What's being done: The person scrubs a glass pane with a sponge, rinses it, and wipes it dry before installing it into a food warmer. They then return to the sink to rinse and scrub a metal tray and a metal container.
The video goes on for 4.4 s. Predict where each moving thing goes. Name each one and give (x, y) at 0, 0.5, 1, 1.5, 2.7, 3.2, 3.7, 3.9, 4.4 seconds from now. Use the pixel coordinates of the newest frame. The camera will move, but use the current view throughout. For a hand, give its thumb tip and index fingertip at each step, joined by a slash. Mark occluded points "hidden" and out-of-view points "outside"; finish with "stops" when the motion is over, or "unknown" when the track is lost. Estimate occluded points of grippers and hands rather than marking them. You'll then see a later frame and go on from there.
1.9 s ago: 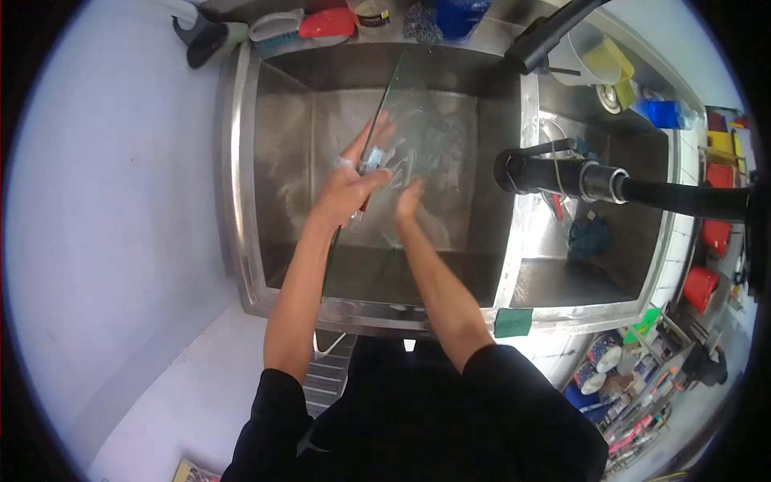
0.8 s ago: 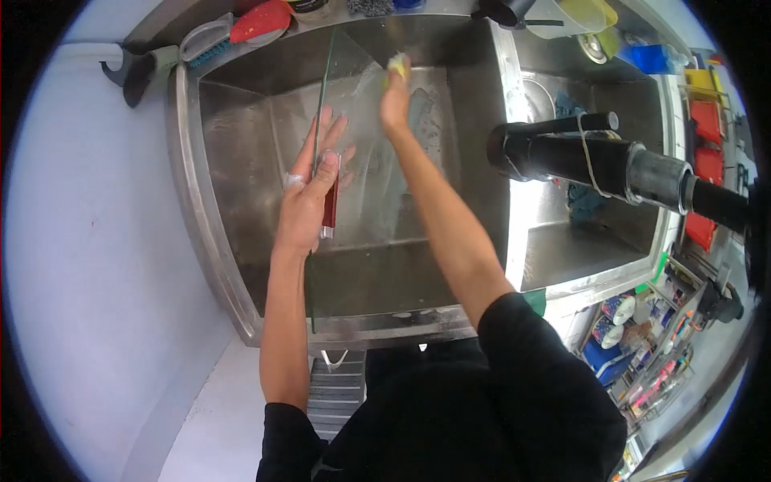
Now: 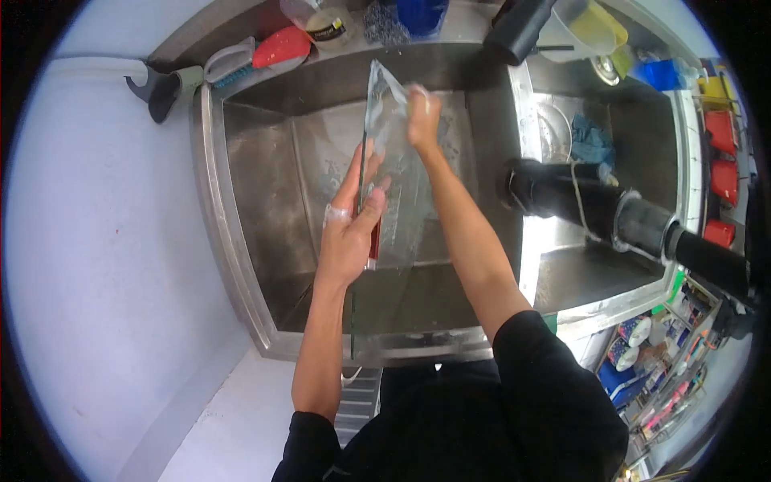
glass pane with red handle: (392, 205) (381, 202) (391, 222) (381, 225) (386, 229) (392, 235) (387, 240) (363, 260) (344, 253)
yellow sponge: (418, 99) (374, 153) (414, 177) (423, 156) (379, 184) (395, 178) (381, 301) (339, 242) (366, 228)
left hand: (384, 187)/(365, 145) (362, 184)/(350, 149) (363, 182)/(356, 146) (360, 182)/(351, 141) (313, 181)/(377, 157) (373, 189)/(366, 147) (366, 234)/(324, 186) (347, 247)/(298, 210) (333, 258)/(286, 228)
right hand: (409, 93)/(405, 90) (378, 163)/(382, 117) (415, 163)/(403, 166) (425, 139)/(412, 138) (378, 193)/(390, 163) (399, 177)/(397, 161) (387, 301)/(394, 273) (354, 255)/(349, 235) (369, 214)/(379, 215)

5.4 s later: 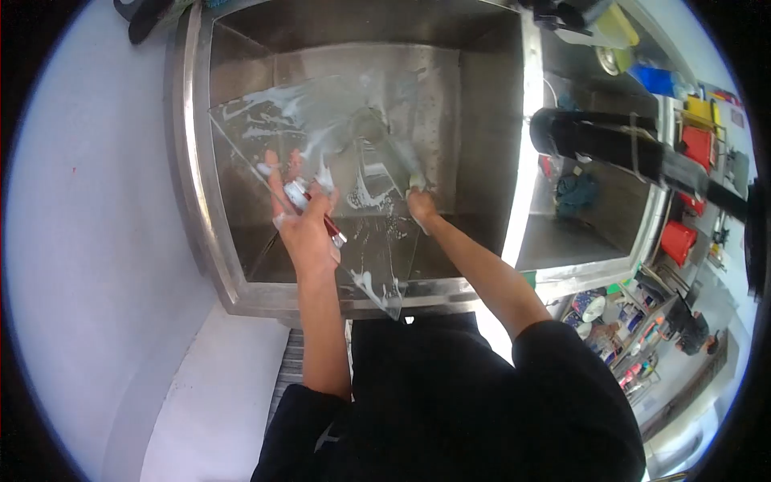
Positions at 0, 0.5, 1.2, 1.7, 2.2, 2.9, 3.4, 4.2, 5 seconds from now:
glass pane with red handle: (347, 175) (347, 184) (384, 172) (447, 97) (403, 194) (340, 236) (338, 199) (327, 173) (315, 157)
yellow sponge: (416, 187) (375, 233) (400, 178) (508, 194) (580, 204) (405, 262) (375, 156) (316, 132) (351, 76)
left hand: (327, 190)/(275, 158) (336, 183)/(286, 133) (390, 149)/(328, 86) (415, 140)/(422, 62) (383, 212)/(434, 190) (349, 252)/(306, 231) (305, 210)/(277, 192) (307, 193)/(275, 174) (319, 195)/(275, 168)
right hand: (415, 180)/(420, 178) (381, 256)/(370, 253) (394, 180)/(376, 175) (524, 188)/(506, 174) (589, 215)/(572, 196) (405, 293)/(398, 263) (366, 185)/(365, 184) (336, 132)/(336, 127) (347, 81)/(354, 78)

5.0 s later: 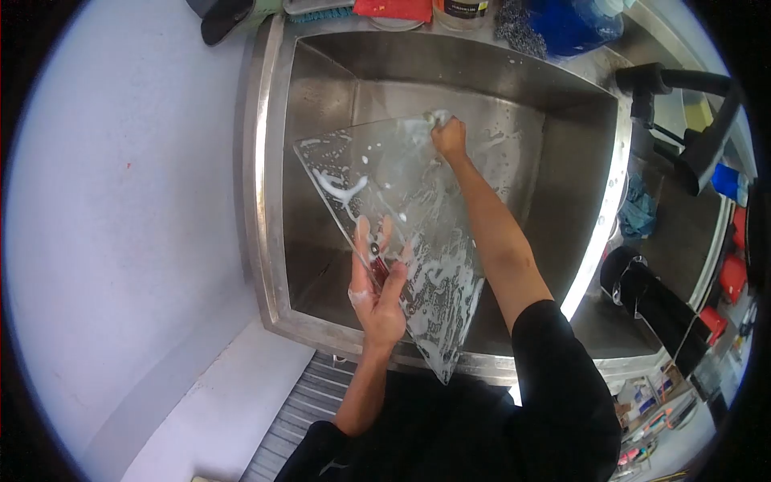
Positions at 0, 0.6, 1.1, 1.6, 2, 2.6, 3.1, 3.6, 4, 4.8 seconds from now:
glass pane with red handle: (404, 223) (409, 232) (412, 243) (418, 245) (420, 248) (425, 250) (424, 248) (426, 244) (431, 244) (428, 253)
yellow sponge: (440, 120) (441, 147) (349, 121) (381, 183) (415, 151) (437, 241) (430, 170) (468, 181) (476, 200) (491, 250)
left hand: (401, 265)/(359, 223) (403, 269)/(363, 225) (402, 268)/(364, 218) (399, 259)/(374, 222) (385, 250)/(375, 215) (384, 251)/(373, 216) (389, 253)/(381, 221) (379, 251)/(370, 221) (380, 248)/(371, 222) (390, 249)/(380, 221)
right hand: (435, 125)/(443, 123) (429, 156)/(428, 149) (340, 163)/(332, 143) (388, 216)/(377, 199) (411, 175)/(417, 165) (431, 255)/(436, 238) (430, 205)/(439, 192) (460, 196)/(461, 192) (467, 208)/(466, 219) (477, 249)/(475, 253)

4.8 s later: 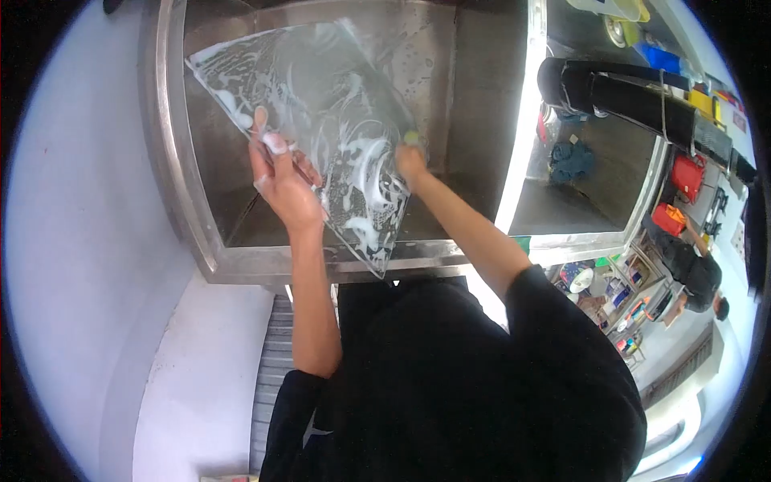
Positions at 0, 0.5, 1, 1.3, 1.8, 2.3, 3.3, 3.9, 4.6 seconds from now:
glass pane with red handle: (319, 133) (319, 125) (318, 140) (321, 138) (327, 124) (319, 125) (316, 110) (314, 106) (320, 122)
yellow sponge: (411, 141) (378, 112) (399, 146) (359, 135) (343, 181) (342, 63) (287, 99) (323, 18) (306, 81)
left hand: (273, 135)/(265, 115) (271, 133)/(267, 113) (278, 133)/(269, 112) (281, 135)/(274, 119) (273, 132)/(257, 109) (289, 124)/(265, 100) (281, 115)/(263, 94) (289, 108)/(263, 86) (233, 127)/(278, 68)
right hand: (396, 142)/(395, 149) (379, 128)/(382, 127) (394, 160)/(401, 165) (363, 163)/(363, 148) (344, 196)/(335, 160) (340, 87)/(341, 85) (309, 103)/(312, 77) (325, 40)/(324, 45) (297, 117)/(299, 116)

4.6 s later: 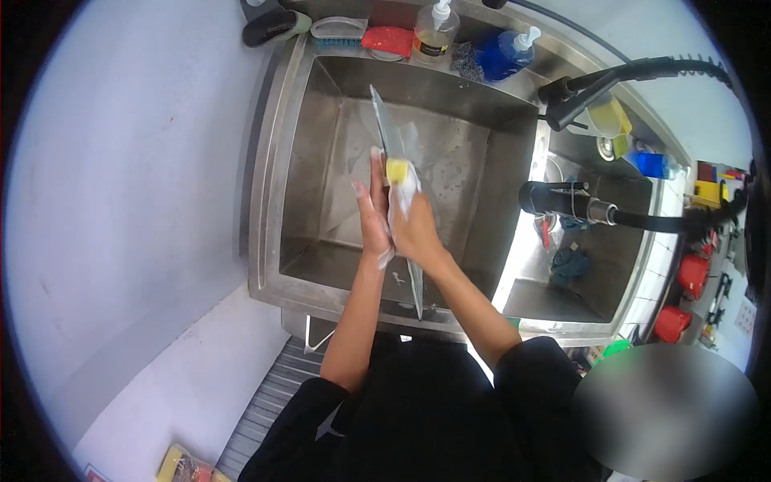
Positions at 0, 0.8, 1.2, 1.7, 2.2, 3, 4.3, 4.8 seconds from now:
glass pane with red handle: (400, 199) (398, 204) (396, 190) (418, 210) (412, 177) (396, 159) (405, 162) (404, 157)
yellow sponge: (398, 172) (396, 204) (382, 212) (465, 206) (410, 151) (435, 132) (395, 113) (423, 135)
left hand: (352, 184)/(380, 157) (377, 184)/(419, 168) (379, 203)/(392, 199) (401, 199)/(390, 188) (398, 177)/(385, 173) (377, 159)/(371, 160) (394, 163)/(380, 162) (389, 164)/(378, 165)
right hand: (389, 192)/(386, 192) (397, 249)/(390, 223) (403, 248)/(402, 232) (482, 222)/(477, 216) (437, 161)/(451, 141) (422, 141)/(414, 137) (427, 118)/(430, 102) (434, 148)/(434, 145)

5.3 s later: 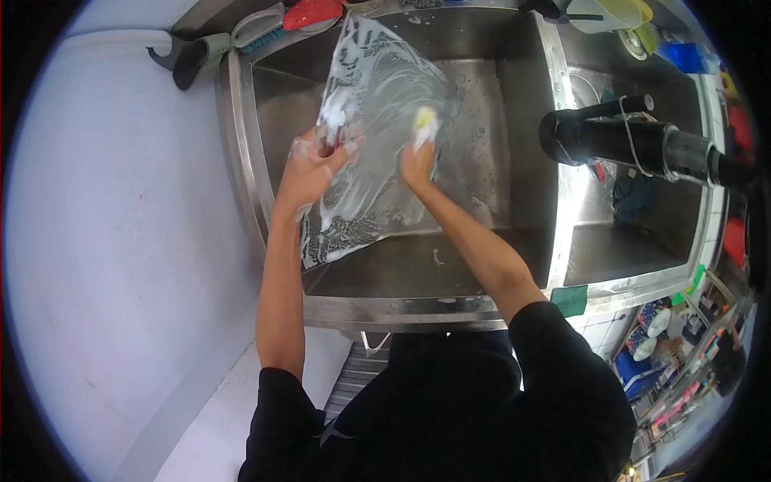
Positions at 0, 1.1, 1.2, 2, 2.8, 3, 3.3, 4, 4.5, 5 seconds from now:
glass pane with red handle: (376, 139) (394, 165) (392, 164) (399, 149) (412, 143) (415, 146) (409, 152) (418, 161) (426, 160) (430, 158)
yellow sponge: (424, 120) (424, 185) (424, 160) (422, 195) outside stops
black faucet lever: (585, 17) (585, 17) (585, 17) (585, 17) (580, 9) (564, 22) stops
left hand: (355, 143)/(356, 131) (371, 160)/(372, 129) (372, 159)/(373, 128) (365, 151)/(358, 142) (381, 162)/(366, 147) (380, 161)/(368, 145) (381, 158)/(370, 139) (401, 164)/(389, 155) (400, 163)/(388, 144) (406, 163)/(396, 149)
right hand: (408, 137)/(404, 134) (409, 176)/(405, 182) (413, 160)/(408, 164) (443, 194)/(433, 187) (569, 50)/(569, 45) (546, 46)/(551, 44) (474, 99)/(477, 92) (513, 88)/(515, 102) (508, 97)/(507, 100) (487, 69)/(484, 70)

